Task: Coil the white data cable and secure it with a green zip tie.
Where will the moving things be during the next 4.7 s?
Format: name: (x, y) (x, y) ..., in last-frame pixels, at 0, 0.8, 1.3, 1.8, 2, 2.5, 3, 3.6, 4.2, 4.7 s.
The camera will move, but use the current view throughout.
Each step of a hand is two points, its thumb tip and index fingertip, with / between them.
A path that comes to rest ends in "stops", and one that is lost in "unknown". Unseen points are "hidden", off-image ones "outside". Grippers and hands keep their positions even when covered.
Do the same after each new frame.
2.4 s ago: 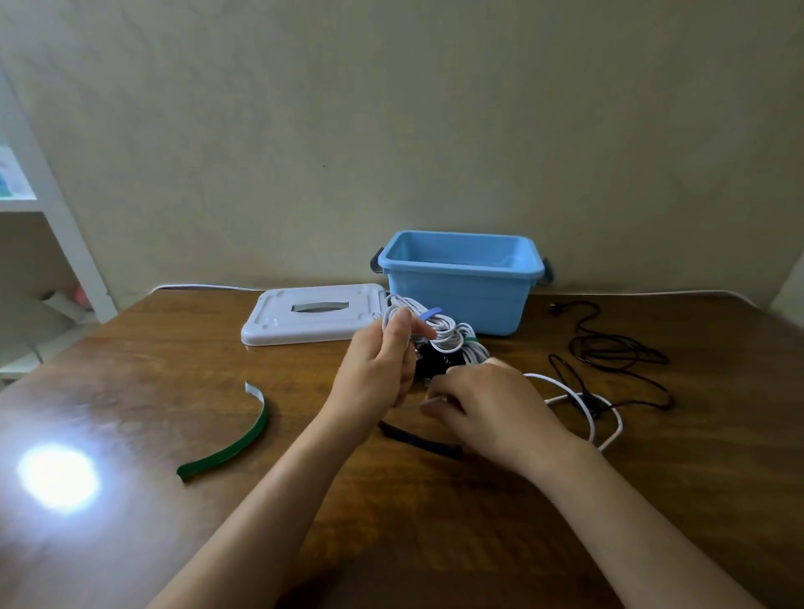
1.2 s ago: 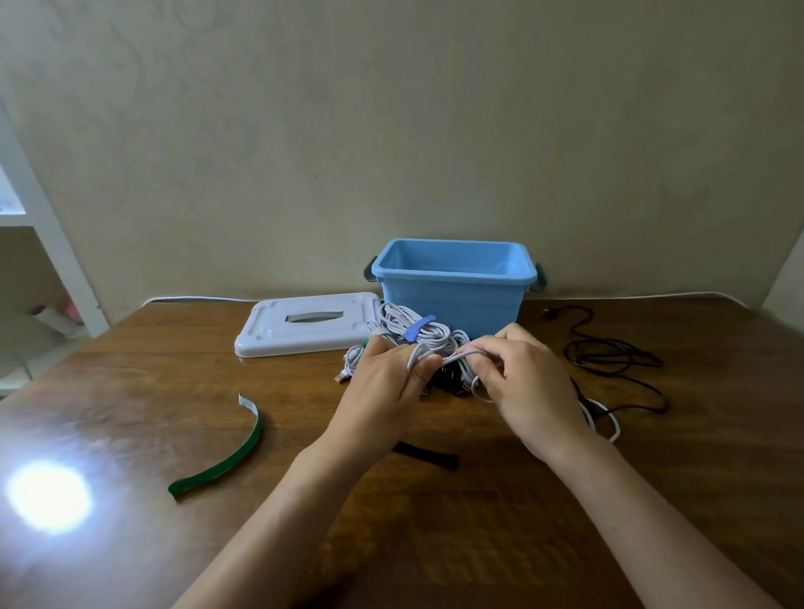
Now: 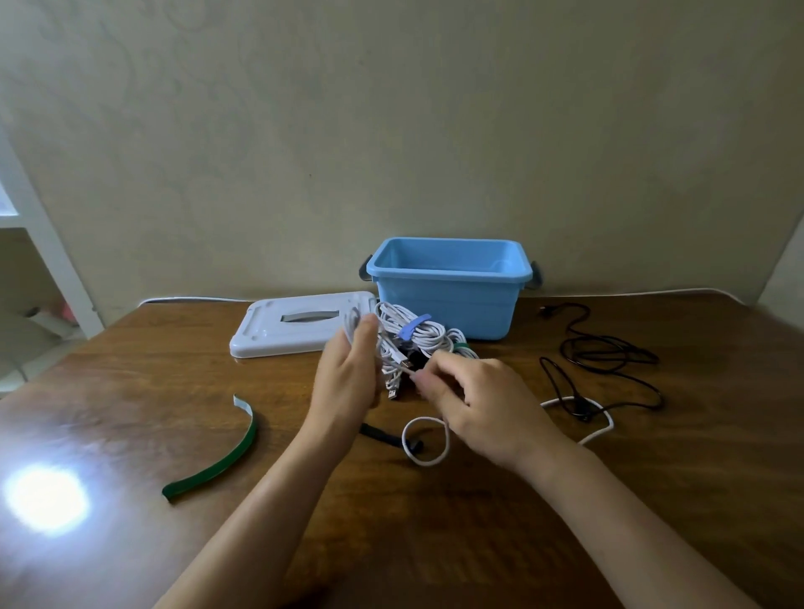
white data cable: (367, 342) (365, 331) (393, 347) (410, 362) (409, 362) (382, 345) (400, 353) (375, 337) (353, 326) (398, 355)
left hand: (373, 316)/(376, 352) (384, 309)/(401, 341) (412, 325)/(427, 370) (425, 350)/(424, 403) (427, 351)/(415, 394) (401, 326)/(401, 371) (433, 337)/(428, 376) (377, 300)/(403, 357) (375, 310)/(402, 339) (416, 342)/(434, 366)
right hand: (411, 374)/(420, 394) (389, 418)/(399, 416) (427, 399)/(458, 393) (449, 367)/(464, 369) (447, 362)/(458, 365) (464, 343)/(465, 365) (413, 374)/(407, 374) (382, 408)/(393, 429) (419, 406)/(430, 412) (444, 386)/(463, 388)

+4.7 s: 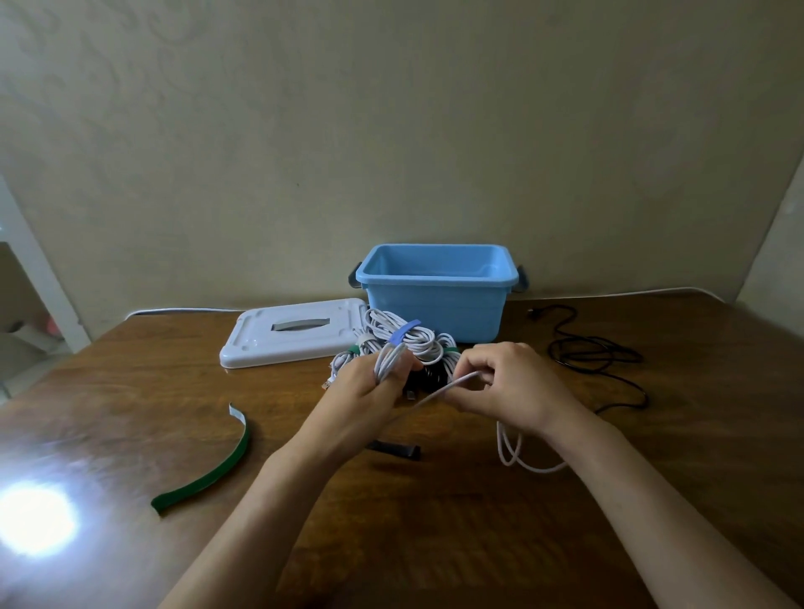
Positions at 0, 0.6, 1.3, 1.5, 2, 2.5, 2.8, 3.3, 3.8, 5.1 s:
white data cable: (388, 362) (397, 370) (376, 355) (374, 355) (389, 365) (363, 343) (367, 340) (357, 341) (370, 348) (365, 348)
left hand: (405, 348)/(424, 371) (417, 358)/(406, 397) (397, 336)/(392, 384) (398, 336)/(394, 386) (430, 355)/(418, 389) (384, 325)/(384, 366) (387, 322)/(392, 370) (412, 355)/(381, 366) (394, 325)/(427, 354) (394, 333)/(384, 382)
right hand: (434, 391)/(453, 392) (437, 354)/(480, 382) (452, 348)/(452, 370) (442, 350)/(432, 373) (407, 385)/(403, 389) (391, 427)/(384, 427) (392, 428)/(399, 440) (415, 430)/(433, 435) (428, 376)/(454, 394) (446, 361)/(449, 386)

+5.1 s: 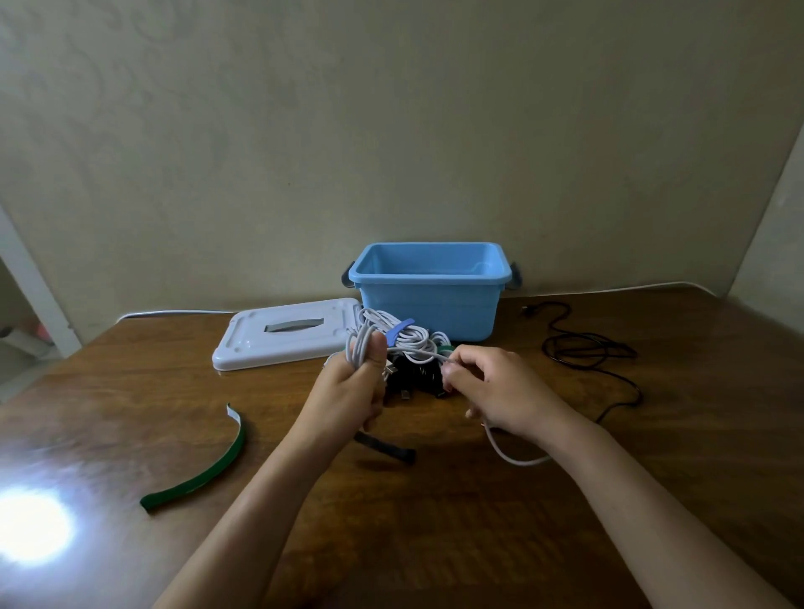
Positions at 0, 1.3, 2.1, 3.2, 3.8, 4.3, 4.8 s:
white data cable: (358, 348) (360, 347) (369, 350) (391, 368) (370, 353) (373, 359) (370, 360)
left hand: (387, 332)/(377, 382) (385, 326)/(388, 374) (401, 347)/(394, 375) (417, 363)/(419, 409) (398, 342)/(394, 382) (413, 346)/(403, 379) (383, 344)/(399, 378)
right hand: (439, 360)/(443, 384) (366, 422)/(380, 460) (416, 405)/(450, 417) (434, 353)/(469, 369) (433, 344)/(418, 348) (412, 356)/(399, 343) (383, 396)/(380, 368)

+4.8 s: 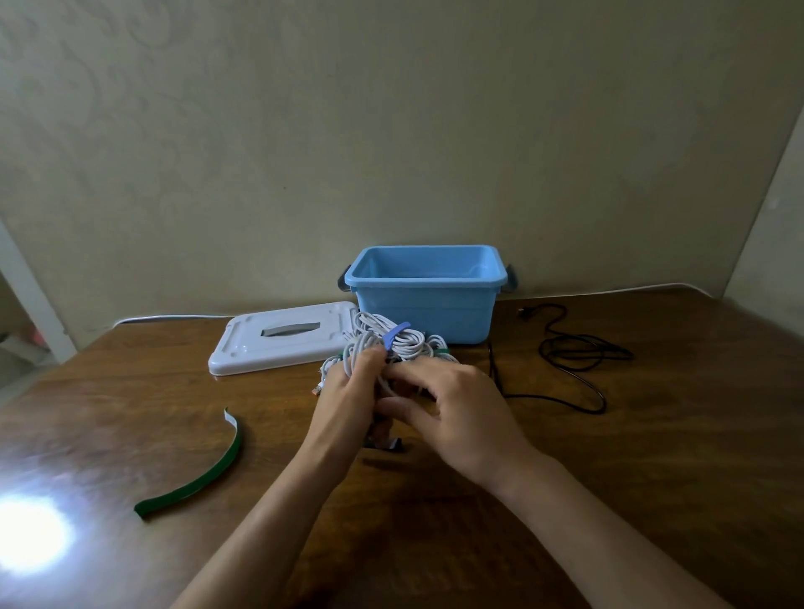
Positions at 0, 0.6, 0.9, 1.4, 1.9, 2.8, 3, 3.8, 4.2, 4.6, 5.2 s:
white data cable: (366, 364) (367, 366) (371, 366) (379, 364) (380, 364) (406, 389) (407, 393) (418, 402) (333, 392) (148, 418) (186, 380)
green cable tie strap: (215, 472) (215, 472) (215, 472) (215, 472) (215, 472) (215, 472) (215, 472) (215, 472) (215, 472) (215, 472) (255, 365)
left hand: (379, 348)/(394, 382) (377, 346)/(392, 380) (388, 346)/(403, 387) (415, 346)/(408, 378) (405, 370)/(411, 379) (414, 415)/(428, 369) (421, 419)/(434, 383) (432, 405)/(411, 391) (338, 404)/(327, 422) (171, 429)/(162, 457) (210, 389)/(201, 415)
right hand: (378, 401)/(375, 372) (390, 380)/(405, 357) (391, 387)/(406, 329) (397, 398)/(385, 378) (410, 373)/(393, 344) (388, 375)/(395, 366) (396, 362)/(419, 381) (410, 354)/(436, 403) (392, 362)/(385, 377) (198, 475)/(181, 441) (231, 380)/(230, 370)

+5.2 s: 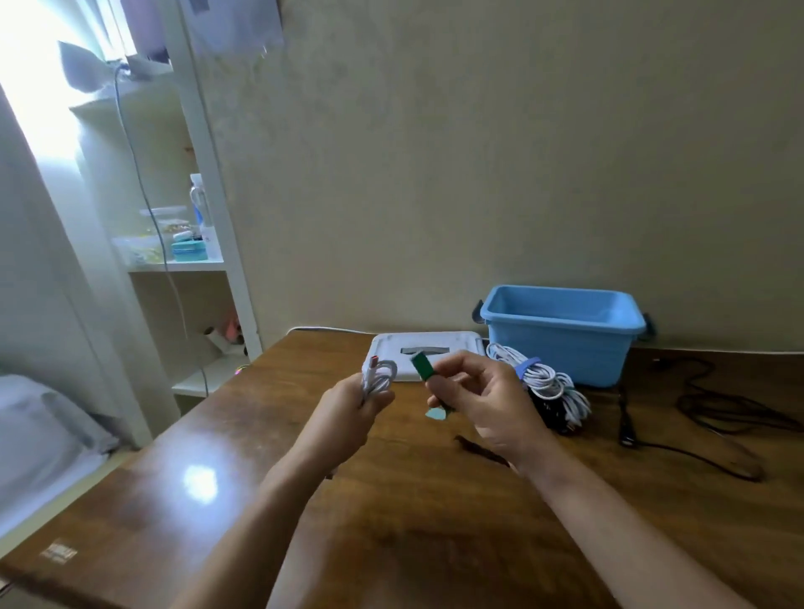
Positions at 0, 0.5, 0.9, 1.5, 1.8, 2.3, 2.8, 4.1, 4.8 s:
white data cable: (376, 378) (569, 405) (573, 382) (551, 383) (546, 379) (596, 441) (597, 461) (601, 461) (593, 457)
green cable tie strap: (428, 374) (569, 403) (577, 423) (555, 399) (539, 390) (575, 428) (588, 424) (591, 438) (586, 436)
left hand: (390, 388)/(384, 406) (580, 419)/(605, 422) (572, 377)/(563, 410) (535, 364)/(545, 401) (529, 358)/(544, 389) (593, 405)/(588, 450) (595, 429)/(600, 445) (601, 435)/(591, 434) (592, 431)/(582, 423)
right hand: (427, 381)/(423, 374) (560, 392)/(569, 387) (563, 395)/(569, 397) (550, 409)/(569, 390) (551, 415)/(549, 413) (592, 409)/(582, 407) (590, 407)/(593, 402) (598, 402)/(602, 406) (597, 402)/(603, 407)

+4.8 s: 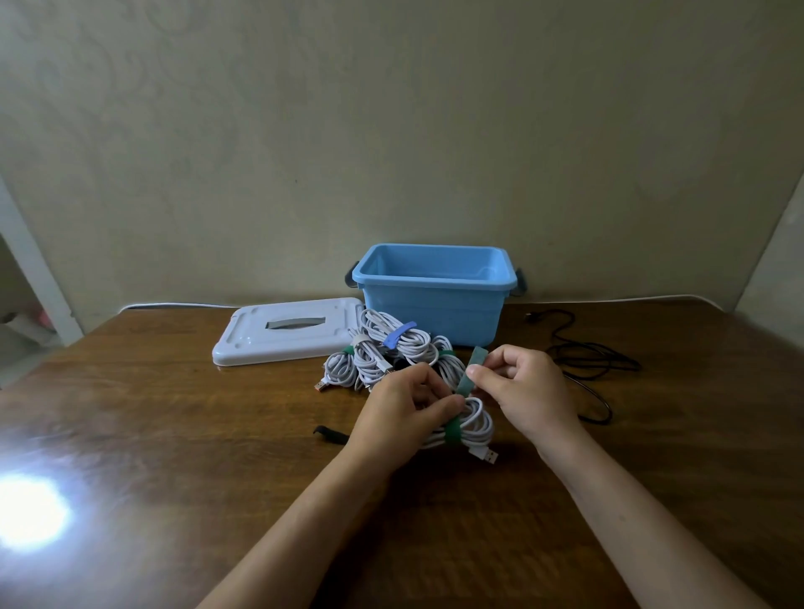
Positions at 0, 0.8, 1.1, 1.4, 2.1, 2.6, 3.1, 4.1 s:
white data cable: (462, 428) (463, 439) (456, 426) (429, 405) (418, 407) (434, 401) (451, 399) (442, 384)
green cable tie strap: (460, 402) (456, 406) (447, 399) (422, 382) (416, 383) (428, 380) (438, 381) (430, 371)
left hand: (462, 399)/(452, 392) (462, 413)/(450, 417) (457, 404)/(440, 388) (430, 387)/(425, 390) (424, 378)/(417, 395) (430, 372)/(432, 387) (440, 381)/(442, 392) (428, 374)/(433, 376)
right hand: (468, 366)/(474, 371) (457, 365)/(463, 369) (448, 368)/(452, 367) (411, 419)/(420, 350) (414, 416)/(419, 394) (419, 413)/(424, 393) (424, 409)/(439, 393) (421, 401)/(441, 357)

